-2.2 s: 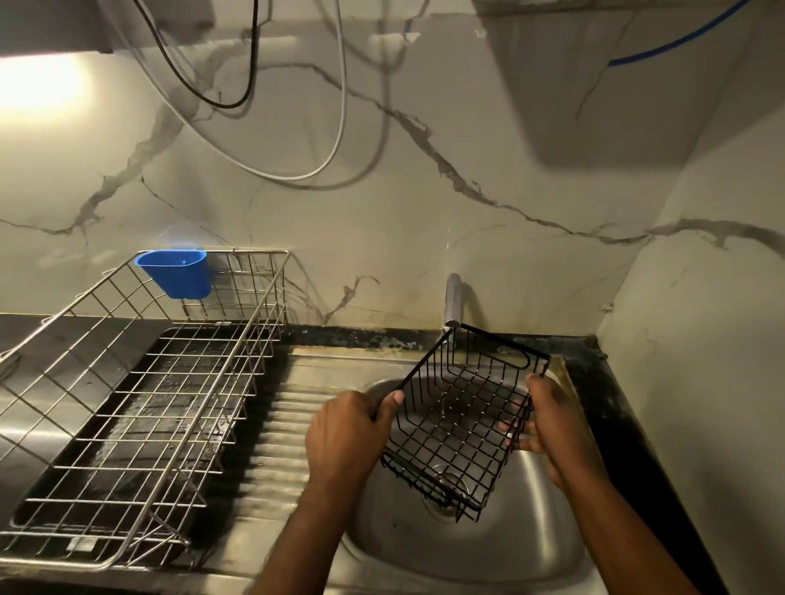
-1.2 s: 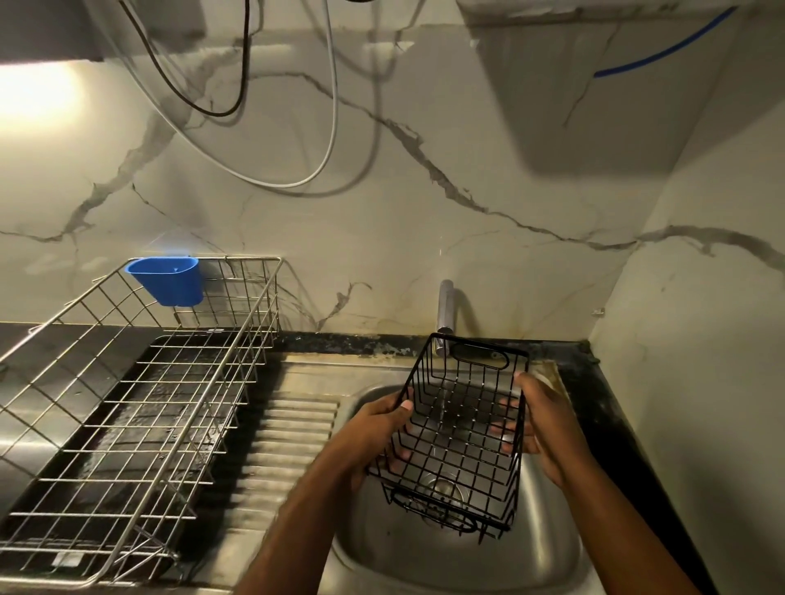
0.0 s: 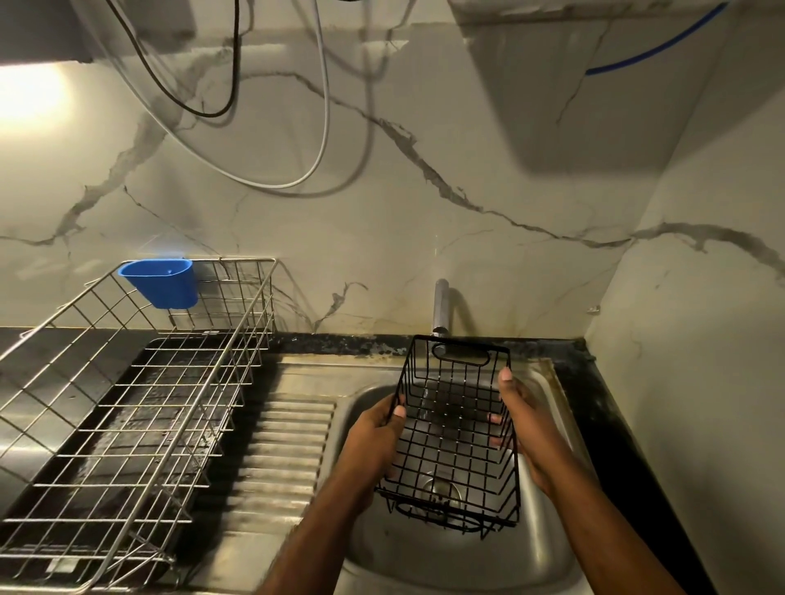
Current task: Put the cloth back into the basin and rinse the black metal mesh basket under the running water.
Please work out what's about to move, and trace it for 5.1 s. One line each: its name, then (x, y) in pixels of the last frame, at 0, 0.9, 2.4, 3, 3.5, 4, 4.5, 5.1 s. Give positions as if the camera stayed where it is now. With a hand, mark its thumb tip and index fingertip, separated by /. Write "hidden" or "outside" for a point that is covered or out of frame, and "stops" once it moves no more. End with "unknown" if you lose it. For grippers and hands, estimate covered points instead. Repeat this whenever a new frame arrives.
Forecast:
black wire mesh basket: (453, 433) (447, 431) (438, 421) (444, 424) (443, 424) (443, 425) (433, 420) (432, 419)
left hand: (401, 407)/(406, 390) (394, 406)/(396, 388) (389, 405)/(396, 386) (394, 408)/(395, 387) (393, 406)/(394, 385) (391, 407)/(393, 388) (382, 406)/(384, 386) (380, 403)/(384, 386)
right hand: (505, 370)/(501, 367) (498, 370)/(496, 366) (476, 412)/(486, 370) (483, 419)/(487, 375) (483, 420)/(487, 375) (480, 419)/(485, 375) (471, 411)/(477, 371) (469, 414)/(475, 369)

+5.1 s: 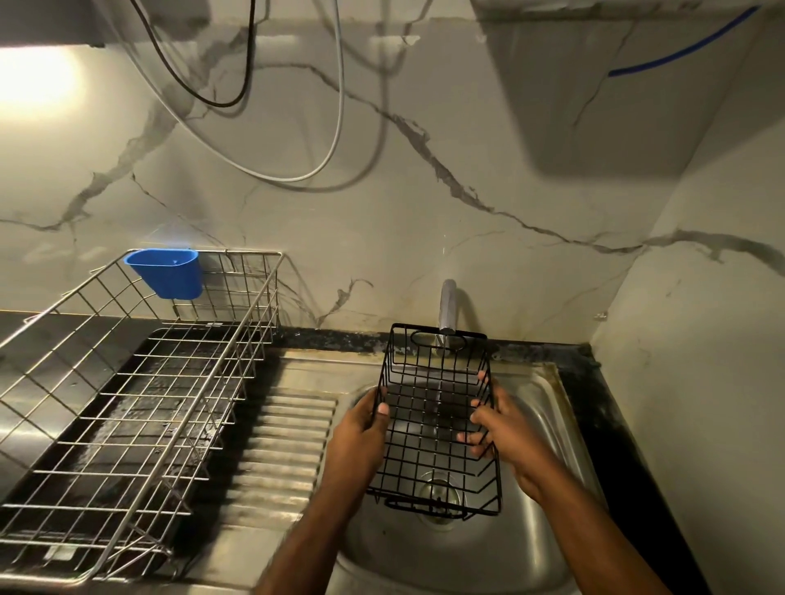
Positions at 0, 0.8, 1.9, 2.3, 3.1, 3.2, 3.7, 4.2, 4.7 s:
left hand: (384, 403)/(389, 386) (379, 409)/(381, 389) (379, 396)/(376, 380) (378, 400)/(375, 382) (382, 418)/(381, 398) (381, 418)/(379, 405) (377, 384)/(384, 401) (387, 417)/(389, 412) (378, 435)/(386, 420)
right hand: (473, 417)/(481, 371) (470, 419)/(475, 374) (462, 411)/(467, 368) (465, 419)/(469, 372) (467, 412)/(472, 374) (465, 411)/(471, 374) (478, 415)/(473, 383) (473, 410)/(469, 381) (467, 390)/(464, 384)

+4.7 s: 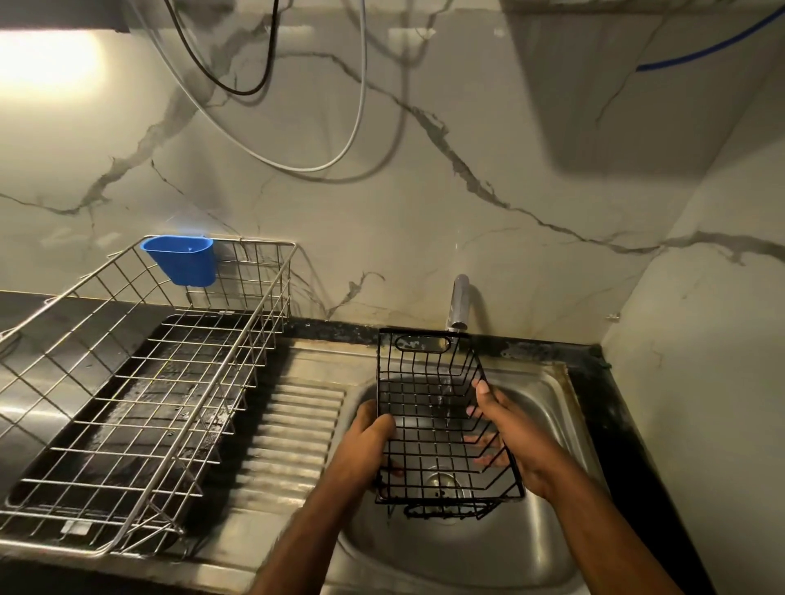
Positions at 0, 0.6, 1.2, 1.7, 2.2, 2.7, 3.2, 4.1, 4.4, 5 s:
black wire mesh basket: (440, 423) (441, 424) (452, 436) (451, 434) (452, 435) (454, 425) (459, 422) (452, 411) (458, 408) (483, 408)
left hand: (389, 425)/(397, 412) (389, 387)/(384, 396) (393, 377)/(401, 392) (385, 382)/(394, 397) (390, 384)/(397, 398) (396, 382)/(397, 395) (402, 388)/(411, 393) (403, 391)/(405, 404) (417, 391)/(411, 405) (445, 400)/(438, 408)
right hand: (478, 385)/(475, 379) (479, 414)/(474, 380) (485, 411)/(477, 379) (481, 398)/(472, 377) (486, 395)/(481, 377) (507, 396)/(501, 404) (516, 410)/(507, 408) (537, 413)/(515, 418) (537, 405)/(525, 404) (568, 415)/(560, 400)

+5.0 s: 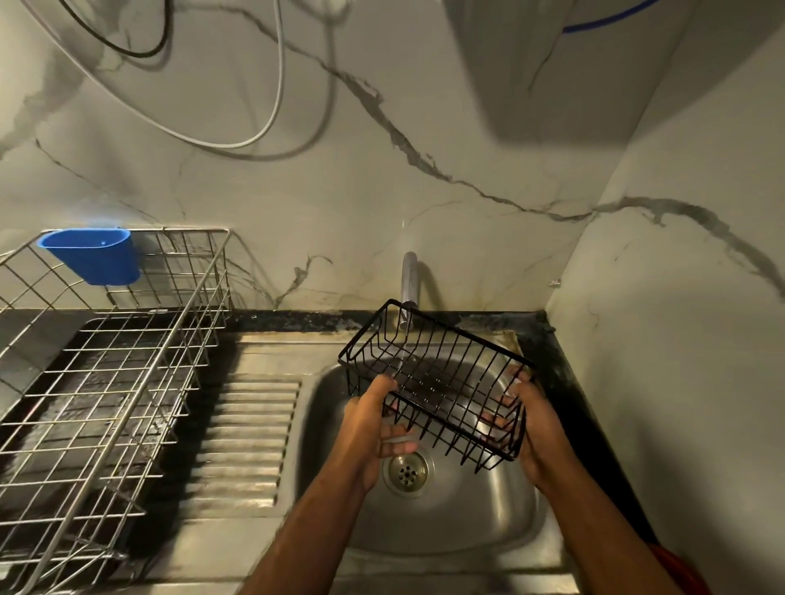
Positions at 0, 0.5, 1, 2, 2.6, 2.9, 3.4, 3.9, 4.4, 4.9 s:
left hand: (398, 381)/(393, 389) (392, 391)/(396, 399) (395, 394)/(395, 398) (364, 343)/(356, 359) (372, 368)/(358, 363) (365, 373)/(363, 367) (352, 370)/(351, 366) (360, 363)/(355, 359) (360, 369)/(360, 363) (362, 367)/(361, 364)
right hand: (517, 381)/(509, 368) (510, 385)/(505, 367) (511, 389)/(506, 369) (521, 369)/(509, 359) (519, 371)/(508, 359) (514, 361)/(503, 353) (504, 354)/(492, 347) (510, 358)/(500, 346) stops

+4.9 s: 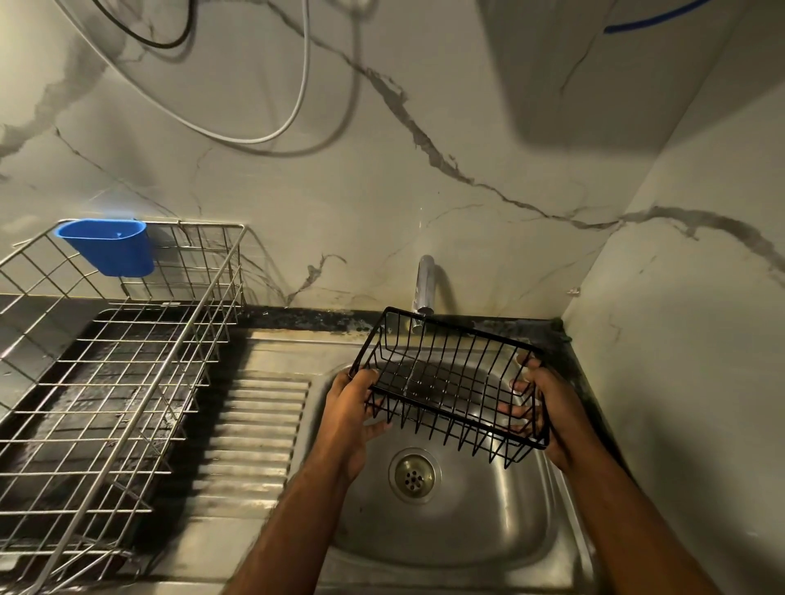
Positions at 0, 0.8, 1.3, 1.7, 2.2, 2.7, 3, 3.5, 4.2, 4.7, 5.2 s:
black wire mesh basket: (450, 384) (451, 383) (449, 383) (448, 381) (452, 382) (451, 377) (451, 376) (451, 373) (445, 371) stops
left hand: (375, 374)/(374, 370) (374, 378)/(375, 373) (367, 376)/(372, 380) (374, 381)/(384, 383) (381, 387)/(386, 387) (380, 387)/(385, 390) (379, 385)/(387, 388) (379, 385)/(386, 386) (371, 384)/(382, 384) (363, 388)/(376, 385) (364, 388)/(373, 384)
right hand: (529, 368)/(519, 357) (531, 364)/(518, 356) (549, 343)/(519, 361) (515, 394)/(528, 356) (524, 401)/(528, 350) (528, 378)/(531, 344) (529, 380)/(531, 346) (530, 372)/(532, 341) (526, 371)/(530, 339) (518, 375)/(523, 340) (516, 367)/(520, 341)

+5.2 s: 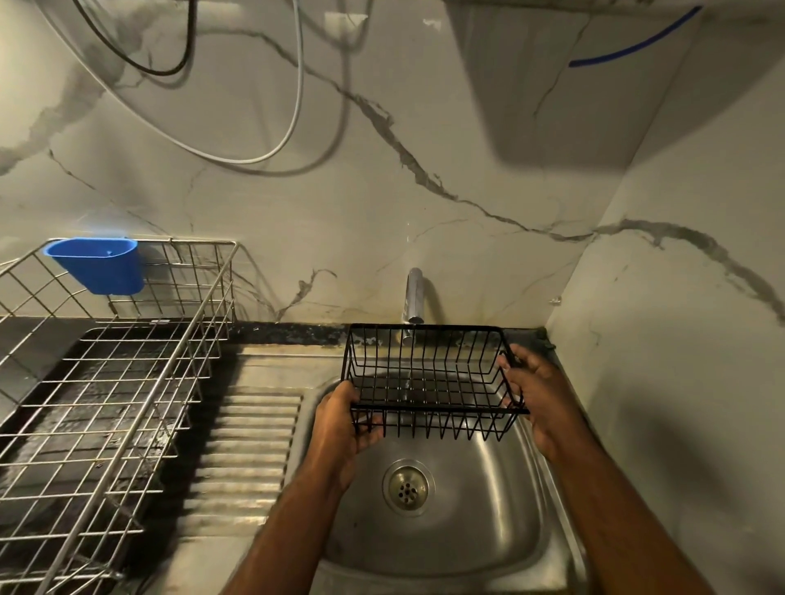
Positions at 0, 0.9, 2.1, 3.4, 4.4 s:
left hand: (358, 397)/(366, 393) (358, 395)/(370, 392) (351, 396)/(360, 387) (342, 400)/(350, 391) (342, 395)/(355, 389)

